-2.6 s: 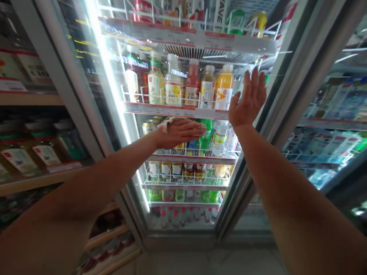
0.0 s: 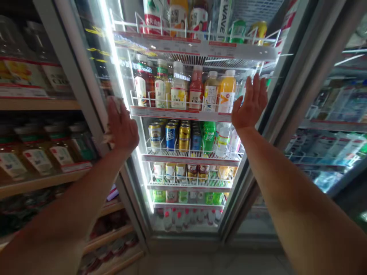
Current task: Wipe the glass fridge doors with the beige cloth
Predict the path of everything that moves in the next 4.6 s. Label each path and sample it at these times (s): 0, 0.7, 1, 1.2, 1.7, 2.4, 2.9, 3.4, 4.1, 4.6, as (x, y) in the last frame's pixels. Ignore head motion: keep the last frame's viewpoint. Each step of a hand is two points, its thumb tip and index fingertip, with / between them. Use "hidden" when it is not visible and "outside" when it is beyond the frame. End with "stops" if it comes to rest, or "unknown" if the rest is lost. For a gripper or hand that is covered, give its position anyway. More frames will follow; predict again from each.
beige cloth: (114, 122) (160, 140) (161, 129) (171, 145) (181, 142) (194, 129) (204, 134) (172, 155) (116, 116) hidden
left hand: (140, 126)/(126, 106) (176, 146)/(178, 131) (180, 137)/(179, 120) (186, 150)/(193, 138) (191, 147)/(204, 140) (207, 135)/(217, 125) (213, 139)/(225, 132) (178, 156)/(192, 151) (136, 121)/(130, 105) unknown

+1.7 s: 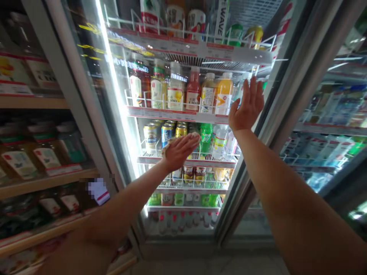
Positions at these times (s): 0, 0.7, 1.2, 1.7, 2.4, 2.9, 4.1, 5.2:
beige cloth: (178, 144) (192, 130) (201, 136) (168, 157) (109, 117) hidden (223, 104) (231, 108)
left hand: (188, 148)/(201, 142) (204, 137)/(215, 126) (210, 141)/(223, 134) (175, 158)/(190, 152) (131, 122)/(125, 105) unknown
right hand: (238, 99)/(245, 79) (239, 98)/(244, 78) (238, 101)/(245, 80) (238, 100)/(246, 81) (237, 102)/(245, 81) (237, 103)/(244, 81) (231, 102)/(233, 81) (232, 114)/(231, 96)

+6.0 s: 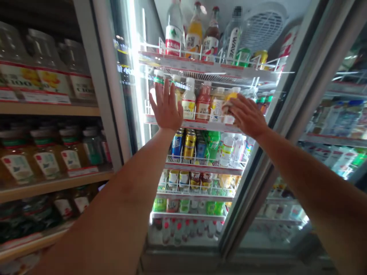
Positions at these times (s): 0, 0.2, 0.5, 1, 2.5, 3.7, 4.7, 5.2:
beige cloth: (232, 108) (215, 117) (228, 88) (203, 89) (252, 130) (239, 109) (220, 88) (203, 114)
left hand: (180, 104)/(173, 81) (180, 103)/(174, 82) (180, 103)/(174, 84) (179, 103)/(173, 84) (181, 100)/(173, 83) (181, 102)/(173, 84) (179, 103)/(173, 85) (163, 118)/(159, 100)
right hand: (231, 117)/(226, 109) (220, 124)/(212, 114) (224, 103)/(215, 92) (207, 100)/(197, 88) (255, 134)/(252, 121) (238, 121)/(230, 111) (225, 93)/(218, 81) (202, 120)/(196, 115)

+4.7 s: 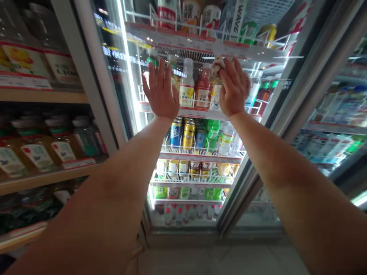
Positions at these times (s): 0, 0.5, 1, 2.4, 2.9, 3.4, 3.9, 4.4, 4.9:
beige cloth: (222, 70) (203, 100) (200, 98) (208, 86) (224, 94) (218, 100) (227, 89) (232, 74) (216, 71)
left hand: (176, 86)/(168, 66) (159, 105)/(154, 84) (158, 104)/(154, 84) (159, 107)/(154, 86) (161, 108)/(151, 86) (161, 108)/(150, 86) (160, 108)/(155, 86) stops
right hand: (227, 75)/(220, 62) (202, 107)/(195, 102) (206, 108)/(198, 99) (204, 100)/(197, 93) (221, 110)/(214, 98) (217, 114)/(209, 103) (222, 103)/(215, 96) (224, 91)/(220, 74) (208, 87)/(199, 73)

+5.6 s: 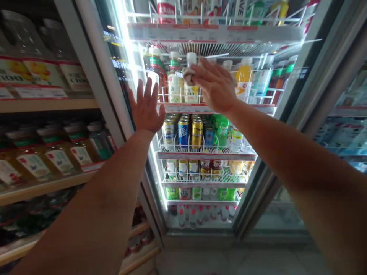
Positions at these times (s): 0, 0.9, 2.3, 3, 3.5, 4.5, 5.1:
beige cloth: (200, 76) (238, 67) (208, 93) (211, 76) (249, 71) hidden (223, 100)
right hand: (200, 87)/(188, 81) (234, 85)/(225, 76) (207, 100)/(196, 96) (209, 93)/(199, 87) (243, 88)/(234, 78) unknown

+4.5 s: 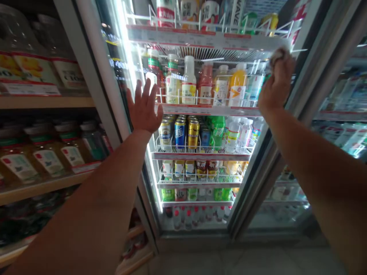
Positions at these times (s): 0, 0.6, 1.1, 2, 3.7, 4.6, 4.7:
beige cloth: hidden (219, 102) (198, 103) (194, 110) (193, 82) (188, 114) (189, 130)

